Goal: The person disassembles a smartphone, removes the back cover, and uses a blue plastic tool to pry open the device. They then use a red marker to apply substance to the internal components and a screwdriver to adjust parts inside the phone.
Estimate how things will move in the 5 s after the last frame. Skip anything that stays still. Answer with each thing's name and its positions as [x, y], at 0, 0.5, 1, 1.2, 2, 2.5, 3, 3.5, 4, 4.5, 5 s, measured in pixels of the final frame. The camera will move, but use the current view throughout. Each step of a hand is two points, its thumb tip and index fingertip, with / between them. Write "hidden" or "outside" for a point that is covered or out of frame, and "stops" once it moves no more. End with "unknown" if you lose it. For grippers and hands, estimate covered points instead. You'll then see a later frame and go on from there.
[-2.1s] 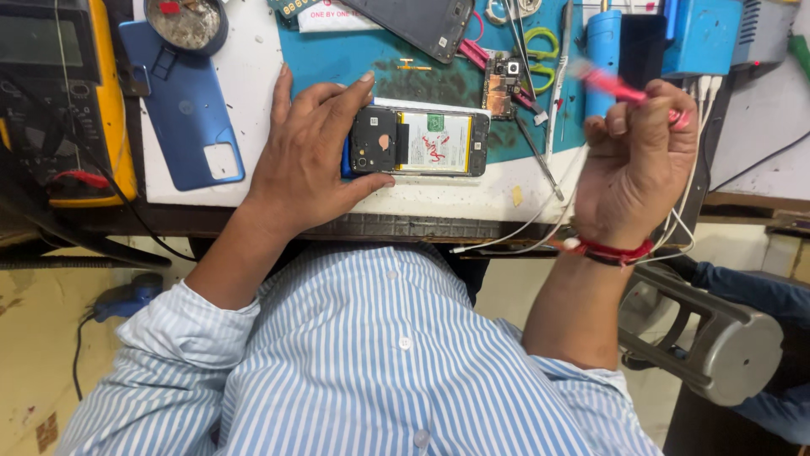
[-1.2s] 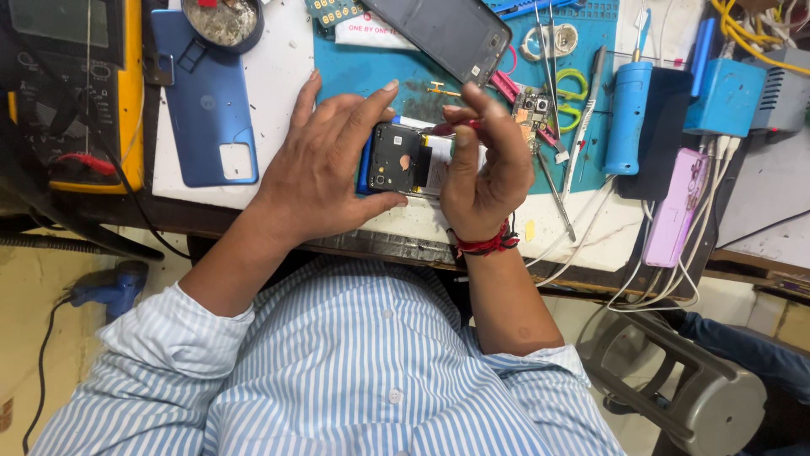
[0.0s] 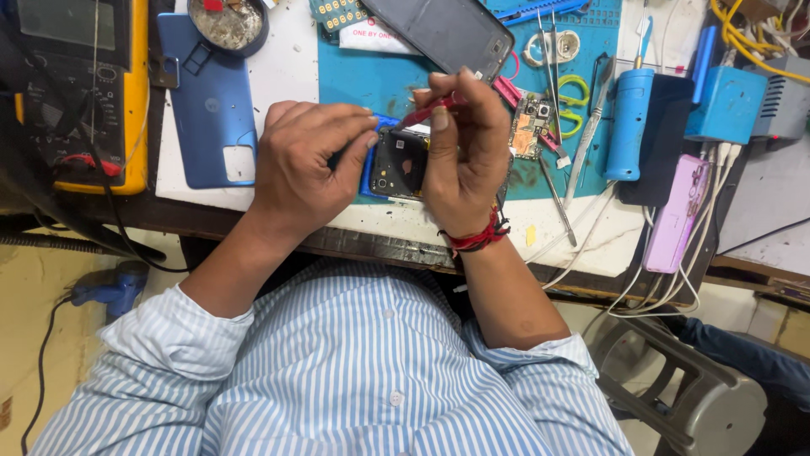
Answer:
red precision screwdriver: [427, 111] [396, 108] [404, 104] [407, 103] [420, 96] [428, 131] hidden hidden hidden hidden [407, 117]
opened smartphone with exposed battery: [428, 167] [441, 170] [452, 171] [452, 171] [437, 167] stops
left hand: [372, 135]/[373, 125] [384, 156]/[381, 146] [377, 158]/[378, 146] [377, 158]/[378, 145] [378, 148]/[377, 133] [366, 134]/[363, 122] [364, 102]/[364, 90] [399, 19]/outside [389, 195]/[351, 89] [392, 208]/[353, 86] [397, 207]/[358, 92]
right hand: [437, 117]/[459, 80] [397, 110]/[386, 84] [395, 110]/[377, 78] [394, 114]/[378, 83] [428, 94]/[449, 42] [439, 140]/[470, 107] [389, 155]/[382, 142] [389, 139]/[385, 116] [381, 135]/[369, 109] [397, 125]/[395, 95] [412, 115]/[420, 72]

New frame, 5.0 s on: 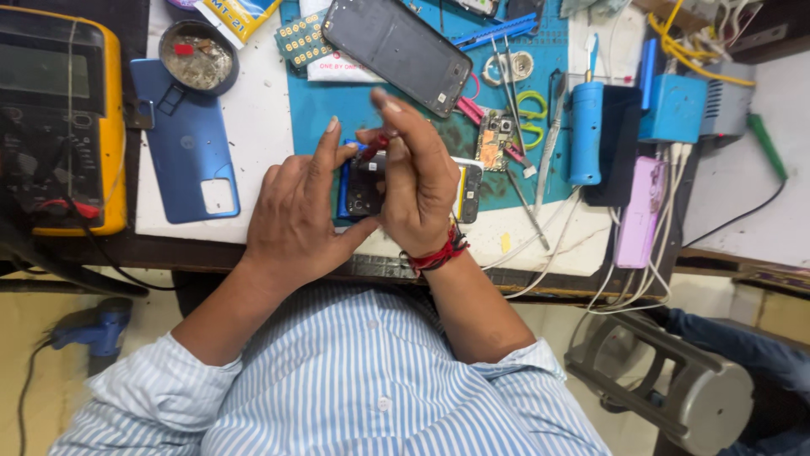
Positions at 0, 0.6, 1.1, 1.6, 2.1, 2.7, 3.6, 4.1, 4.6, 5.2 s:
red precision screwdriver: [376, 143] [411, 166] [396, 186] [375, 196] hidden hidden [429, 180] [408, 184] [405, 175] [405, 176]
left hand: [375, 226]/[328, 122] [352, 192]/[344, 172] [338, 179]/[339, 166] [348, 189]/[350, 175] [351, 66]/[359, 50] [372, 227]/[343, 115] [374, 229]/[361, 145] [373, 227]/[360, 145] [372, 231]/[363, 144] [373, 232]/[356, 131]
right hand: [381, 140]/[384, 102] [430, 171]/[462, 139] [405, 193]/[425, 167] [369, 211]/[388, 198] [365, 194]/[372, 172] [373, 182]/[374, 155] [438, 187]/[466, 163] [410, 194]/[426, 181] [416, 181]/[411, 158] [424, 183]/[415, 168]

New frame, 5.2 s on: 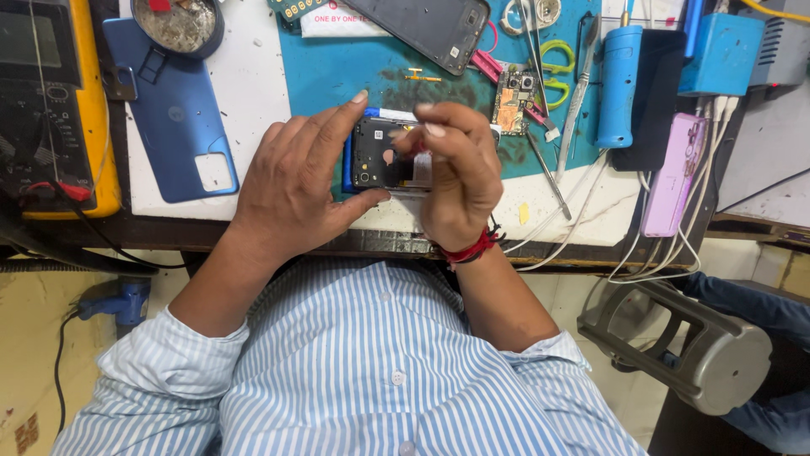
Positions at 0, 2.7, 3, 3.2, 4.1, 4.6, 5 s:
red precision screwdriver: [415, 142] [419, 181] [420, 178] [417, 186] [422, 173] [444, 166] [428, 185]
right hand: [436, 149]/[426, 133] [430, 187]/[435, 177] [427, 186]/[438, 170] [423, 196]/[435, 185] [448, 178]/[451, 150] [473, 174]/[510, 145] [444, 194]/[466, 176]

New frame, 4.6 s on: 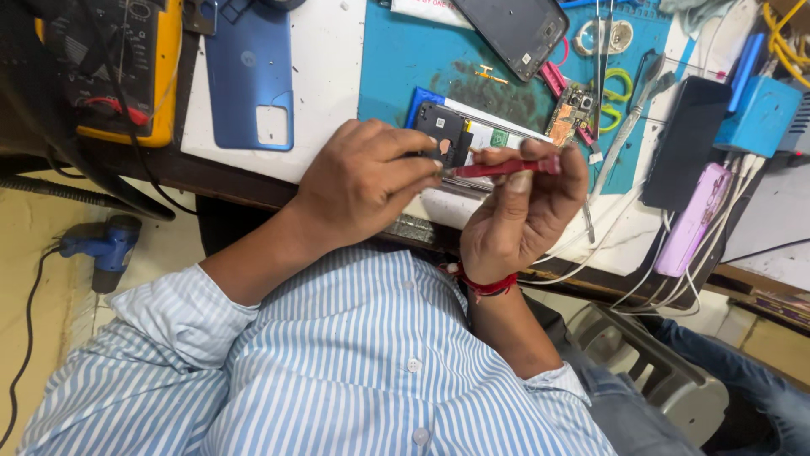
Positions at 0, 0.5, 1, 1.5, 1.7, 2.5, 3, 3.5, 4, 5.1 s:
red precision screwdriver: [500, 167] [482, 182] [454, 191] [456, 188] [459, 164] [463, 165] [494, 163] [465, 167] [446, 174] hidden
left hand: [431, 184]/[434, 162] [416, 148]/[419, 136] [423, 147]/[423, 136] unknown
right hand: [527, 181]/[571, 159] [493, 194]/[525, 180] [442, 201]/[469, 203] [455, 191]/[464, 180] [462, 185]/[466, 168] [477, 178]/[487, 153] [507, 175]/[552, 161] [471, 177]/[510, 156] [445, 182]/[474, 176] [425, 184]/[426, 169]

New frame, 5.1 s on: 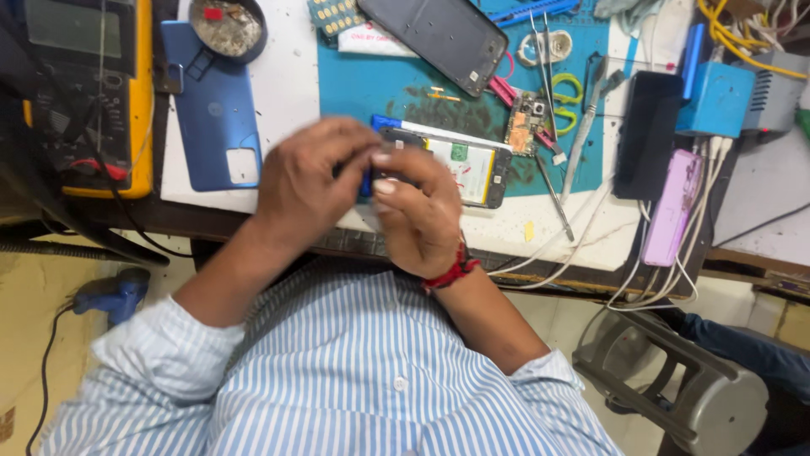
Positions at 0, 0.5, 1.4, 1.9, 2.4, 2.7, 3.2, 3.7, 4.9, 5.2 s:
red precision screwdriver: hidden hidden [400, 168] [428, 161] [434, 159] [431, 160] [482, 162] [462, 193] stops
black motherboard cover plate: [399, 143] [399, 143] [399, 143] [399, 143] [399, 143] [399, 143] [399, 143] [399, 143] [398, 163] [400, 166]
left hand: [371, 148]/[376, 133] [357, 46]/outside [386, 205]/[367, 110] [385, 203]/[379, 148] [379, 186]/[377, 171] [379, 186]/[377, 164] [381, 181]/[376, 171] [408, 78]/[406, 30] [405, 203]/[400, 121] [408, 201]/[393, 133]
right hand: [382, 201]/[379, 187] [392, 189]/[386, 175] [407, 179]/[406, 159] [443, 169]/[475, 132] [450, 170]/[478, 142] [448, 173]/[472, 147] [500, 170]/[537, 143] [448, 196]/[430, 172] [449, 173]/[424, 168] [458, 171]/[430, 163]

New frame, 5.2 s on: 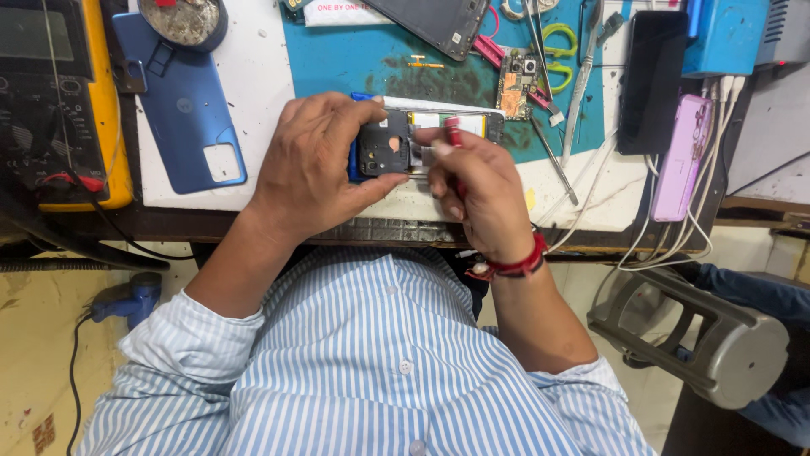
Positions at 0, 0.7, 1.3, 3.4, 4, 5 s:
red precision screwdriver: [457, 158] [416, 137] hidden [565, 134] [488, 144] [449, 238]
opened smartphone with exposed battery: [429, 143] [431, 144] [435, 143] [430, 142] [426, 144] [377, 148]
black motherboard cover plate: [385, 143] [383, 145] hidden hidden outside outside
right hand: [449, 143]/[420, 137] [414, 145]/[449, 114] [371, 146]/[368, 123] [539, 151]/[575, 116] [438, 192]/[483, 135] [410, 222]/[424, 210]

